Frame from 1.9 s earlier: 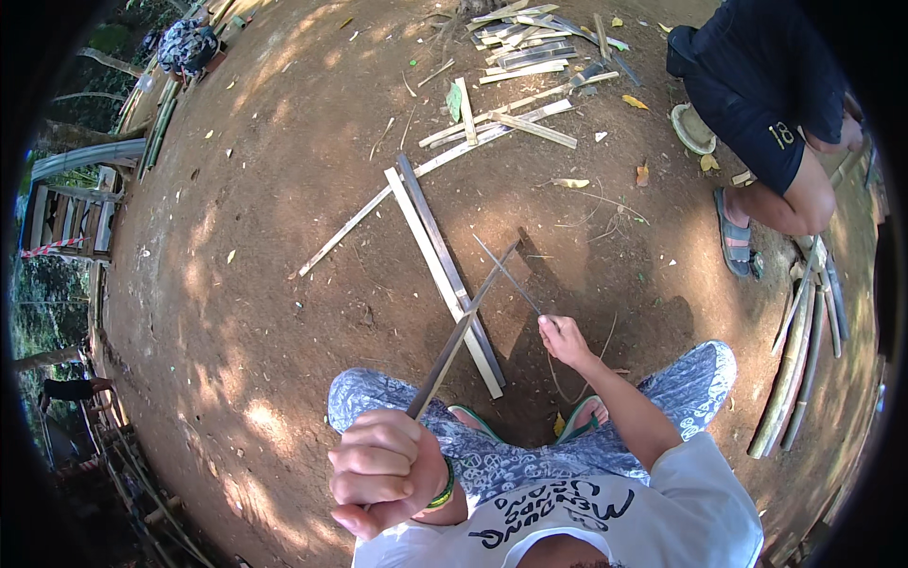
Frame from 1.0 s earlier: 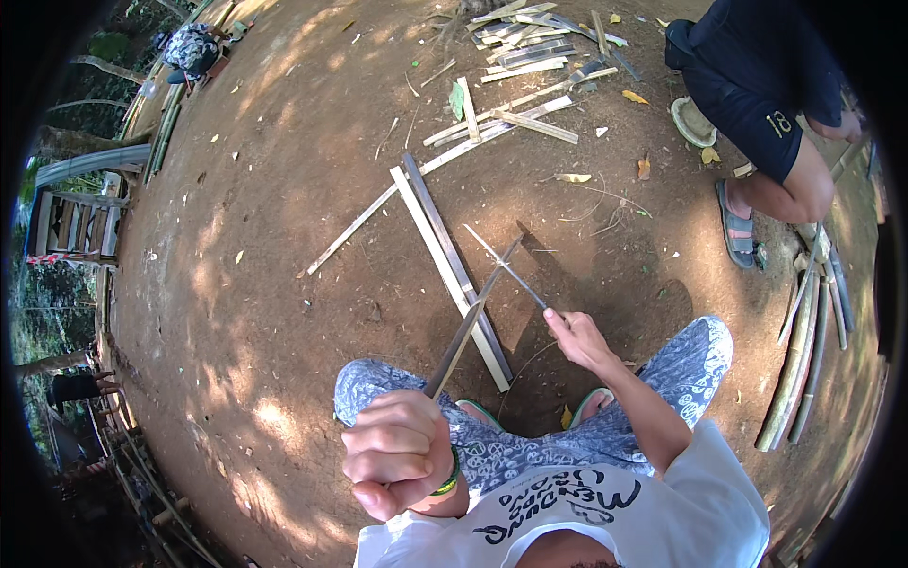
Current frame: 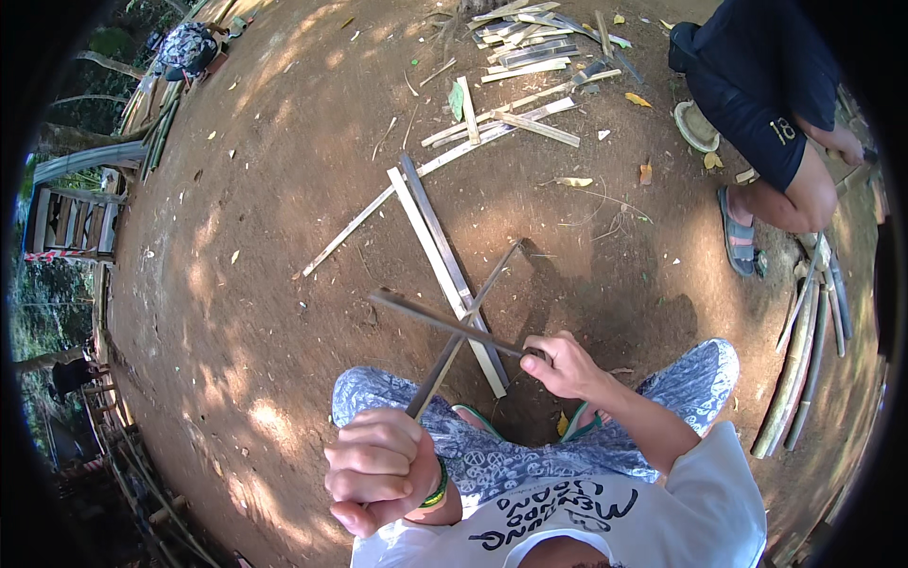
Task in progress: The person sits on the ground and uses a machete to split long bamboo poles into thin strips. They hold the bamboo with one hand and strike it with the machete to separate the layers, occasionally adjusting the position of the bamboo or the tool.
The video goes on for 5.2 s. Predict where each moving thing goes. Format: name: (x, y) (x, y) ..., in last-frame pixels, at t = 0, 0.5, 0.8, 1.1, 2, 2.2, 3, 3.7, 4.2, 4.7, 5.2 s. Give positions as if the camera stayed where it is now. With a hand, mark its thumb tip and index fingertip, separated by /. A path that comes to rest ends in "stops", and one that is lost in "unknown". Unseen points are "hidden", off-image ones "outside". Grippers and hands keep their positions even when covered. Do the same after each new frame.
machete with wooden handle: (475, 335) (505, 286) (508, 275) (536, 267) (574, 254) (567, 272) (408, 327) (482, 303) (513, 275) (464, 313) (503, 267)
long flat bamboo strip: (467, 319) (473, 317) (465, 318) (455, 332) (414, 359) (412, 349) (465, 356) (474, 370) (483, 358) (476, 343) (471, 302)
left hand: (331, 511)/(405, 486) (330, 509)/(405, 487) (325, 503)/(401, 483) (336, 494)/(405, 478) (292, 415)/(340, 371) (328, 390)/(333, 354) (386, 452)/(357, 401) (406, 466)/(377, 422) (393, 478)/(371, 428) (381, 483)/(362, 430) (345, 471)/(333, 416)
right hand: (525, 349)/(533, 349) (533, 316)/(545, 325) (536, 299)/(544, 309) (561, 289)/(571, 312) (589, 281)/(576, 315) (583, 312)/(564, 346) (473, 413)/(482, 406) (508, 363)/(519, 367) (540, 323)/(541, 353) (515, 353)/(516, 357) (526, 311)/(529, 333)

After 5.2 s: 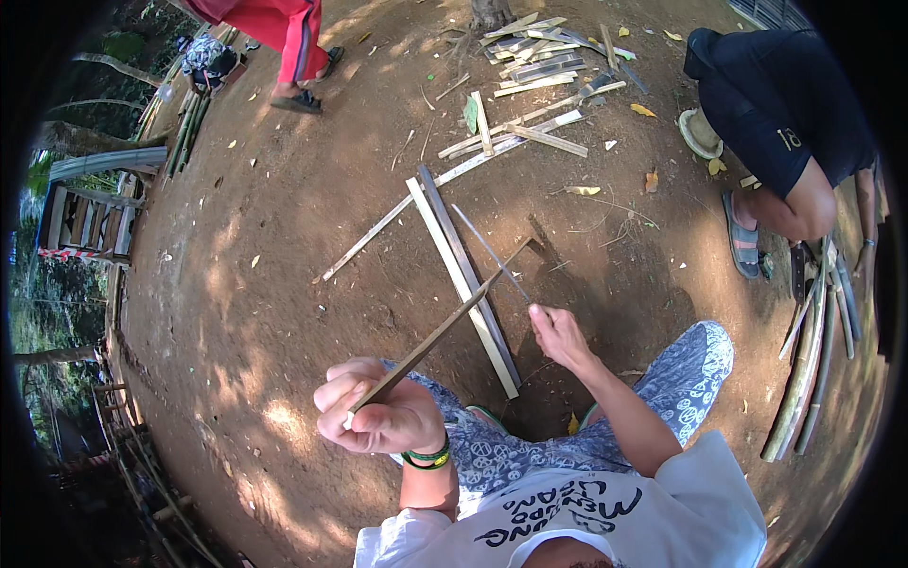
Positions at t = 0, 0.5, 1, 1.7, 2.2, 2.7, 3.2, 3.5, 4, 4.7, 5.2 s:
machete with wooden handle: (508, 274) (505, 270) (515, 274) (548, 268) (474, 319) (478, 318) (529, 269) (538, 272) (543, 277) (535, 276) (500, 310)
long flat bamboo strip: (478, 294) (479, 293) (482, 283) (485, 280) (477, 309) (480, 304) (467, 289) (463, 288) (456, 283) (469, 283) (454, 305)
left hand: (368, 442)/(357, 397) (359, 431)/(355, 394) (345, 430)/(344, 391) (323, 399)/(336, 371) (320, 427)/(371, 403) (339, 449)/(386, 422) (309, 417)/(356, 400) (295, 412)/(343, 392) (290, 405)/(334, 387) (318, 415)/(366, 396) (302, 413)/(357, 392)
right hand: (530, 314)/(534, 336) (529, 303)/(535, 324) (534, 308)/(539, 328) (551, 283)/(557, 308) (523, 353)/(536, 368) (519, 347)/(525, 356) (543, 293)/(552, 309) (549, 297)/(560, 308) (560, 294)/(568, 311) (556, 294)/(568, 315) (528, 343)/(538, 363)

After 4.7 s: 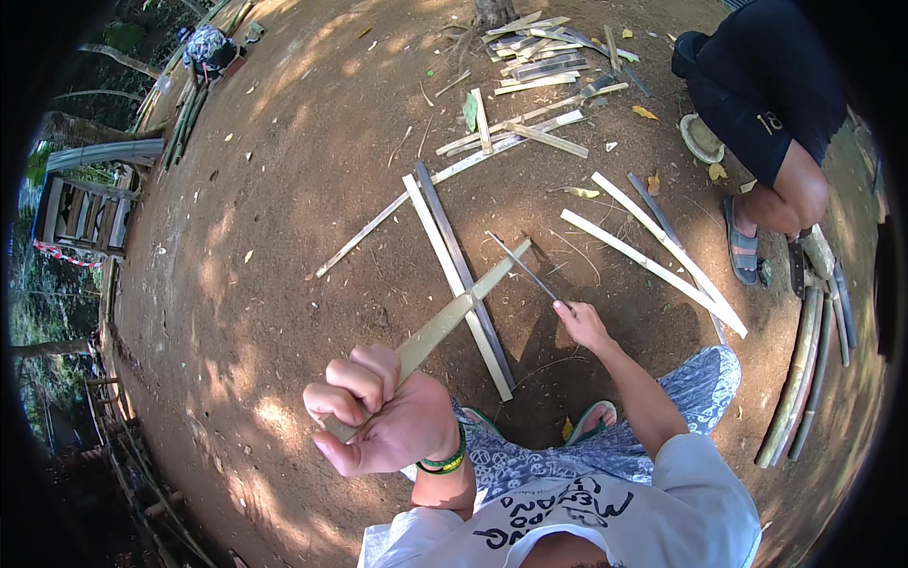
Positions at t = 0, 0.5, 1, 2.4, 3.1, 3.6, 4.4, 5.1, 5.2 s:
machete with wooden handle: (535, 280) (500, 317) (494, 220) (493, 299) (484, 298) (492, 260) (546, 196) (467, 259) (461, 301)
long flat bamboo strip: (472, 297) (456, 323) (439, 383) (466, 284) (461, 328) (462, 313) (461, 317) (441, 301) (453, 284)
left hand: (307, 439)/(358, 417) (289, 437)/(349, 412) (296, 464)/(389, 409) (454, 431)/(453, 445) (458, 455)/(460, 463) (457, 470)/(460, 478) (461, 472)/(468, 457) (449, 377)/(468, 375) (461, 358)/(479, 361)
right hand: (556, 299)/(567, 320) (528, 352)/(537, 372) (475, 307)/(492, 284) (552, 293)/(567, 273) (538, 288)/(554, 277) (544, 287)/(557, 276) (545, 261)/(561, 264) (505, 308)/(523, 294) (514, 318)/(526, 302)

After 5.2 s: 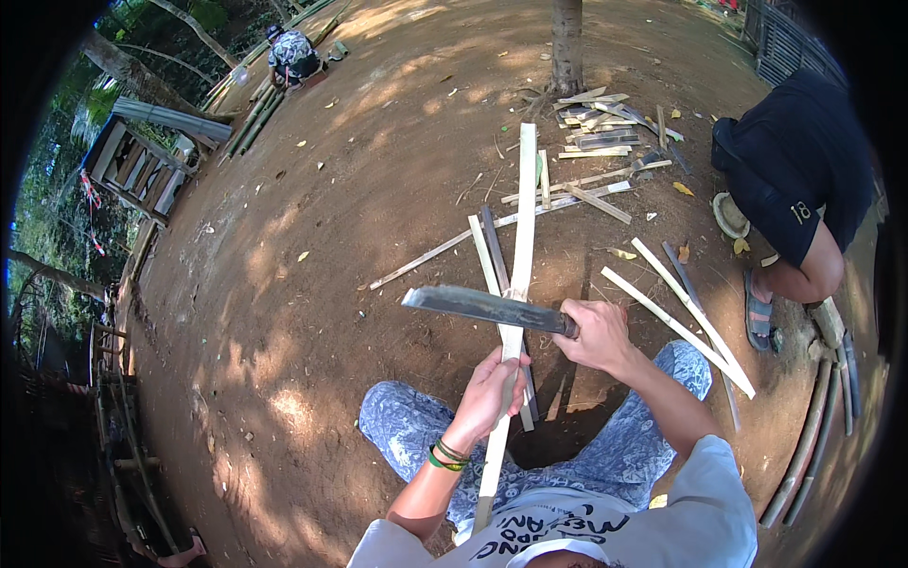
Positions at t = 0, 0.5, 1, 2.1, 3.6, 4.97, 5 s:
machete with wooden handle: (518, 314) (532, 313) (523, 323) (524, 336) (533, 335) (561, 333) (566, 331)
long flat bamboo strip: (516, 295) (533, 294) (526, 307) (539, 337) (533, 303) (541, 306) (542, 305)
left hand: (512, 357)/(526, 362) (530, 347)/(539, 351) (529, 345)/(535, 349) (448, 377)/(499, 366) (404, 352)/(467, 359) (424, 331)/(473, 361) (423, 332)/(473, 361)
right hand: (559, 333)/(569, 322) (578, 306)/(585, 295) (568, 329)/(574, 323) (546, 370)/(553, 374) (544, 368)/(551, 373) (567, 364)/(573, 371) (567, 363)/(573, 371)

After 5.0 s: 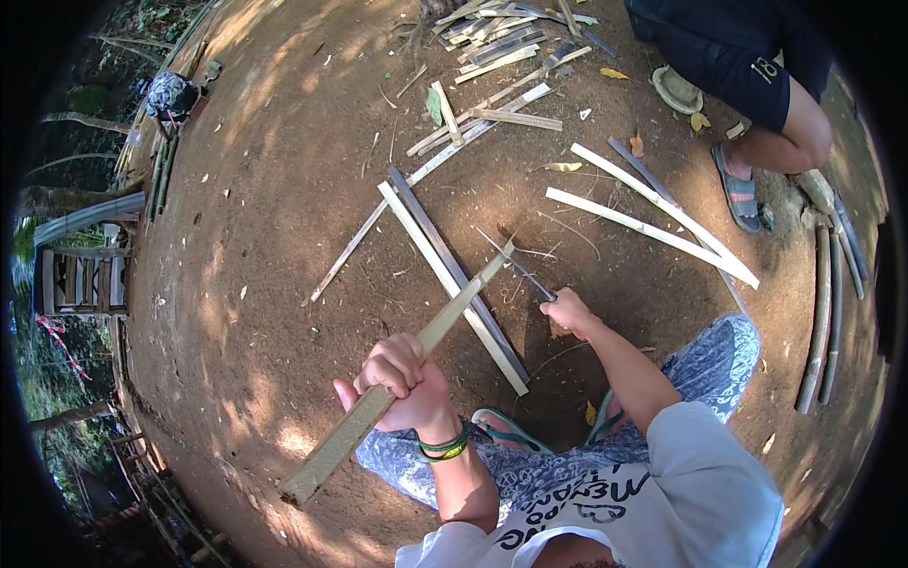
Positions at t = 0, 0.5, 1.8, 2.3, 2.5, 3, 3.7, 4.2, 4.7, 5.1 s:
machete with wooden handle: (526, 275) (518, 290) (525, 299) (511, 286) (500, 287) (531, 281) (520, 301) (528, 285) (524, 280) (498, 288)
long flat bamboo strip: (465, 295) (463, 296) (428, 310) (439, 300) (426, 300) (397, 314) (411, 292) (426, 292) (426, 297) (482, 311)
left hand: (330, 389)/(402, 399) (331, 395)/(402, 402) (322, 386)/(353, 338) (344, 375)/(369, 332) (339, 375)/(367, 336) (333, 360)/(359, 328) (315, 336)/(327, 310) (318, 356)/(329, 331) (317, 371)/(330, 338) (351, 437)/(368, 401)
right hand: (540, 312)/(550, 317) (542, 316)/(551, 317) (525, 334)/(533, 345) (512, 327)/(524, 339) (521, 324)/(534, 332) (538, 308)/(547, 317) (519, 329)/(527, 339) (519, 313)/(532, 326) (536, 313)/(547, 322) (494, 310)/(481, 328)

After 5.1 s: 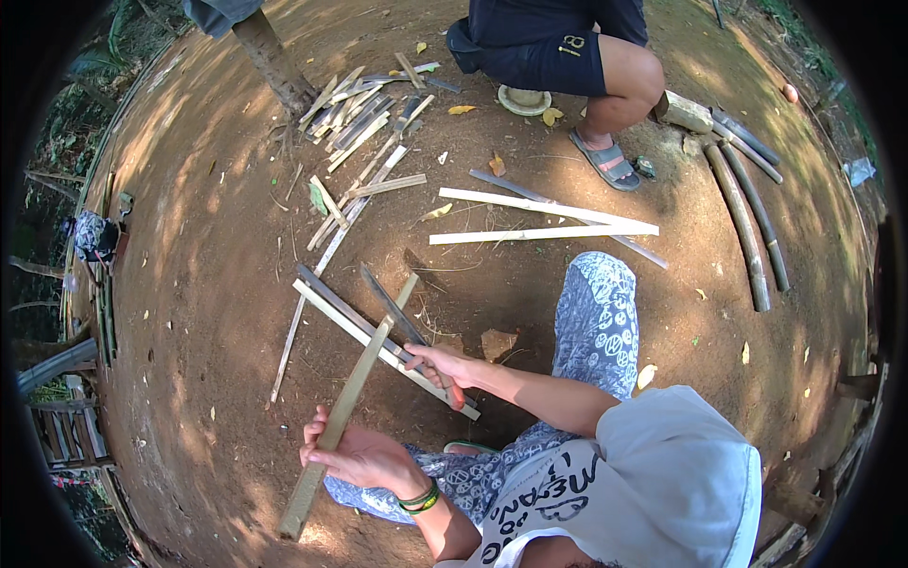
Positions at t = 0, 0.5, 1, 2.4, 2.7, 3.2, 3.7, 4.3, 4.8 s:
machete with wooden handle: (409, 331) (379, 296) (372, 315) (411, 262) (428, 277) (423, 338) (423, 338) (427, 345) (420, 348)
long flat bamboo strip: (373, 345) (388, 358) (354, 340) (398, 336) (415, 336) (372, 320) (362, 315) (371, 293) (365, 324)
left hand: (309, 466)/(313, 436) (394, 468)/(389, 441) (384, 392)/(396, 390) (439, 482)/(458, 498) (448, 480)/(464, 497) (437, 399)/(439, 403) (428, 381)/(419, 387) (423, 375)/(424, 383) (413, 373)/(419, 379)
right hand: (410, 349)/(409, 369) (375, 342)/(395, 352) (406, 337)/(424, 327) (411, 280)/(413, 298) (419, 296)/(419, 311) (409, 359)/(416, 381) (575, 212)/(577, 187) (674, 182)/(682, 168) (676, 179)/(682, 173)

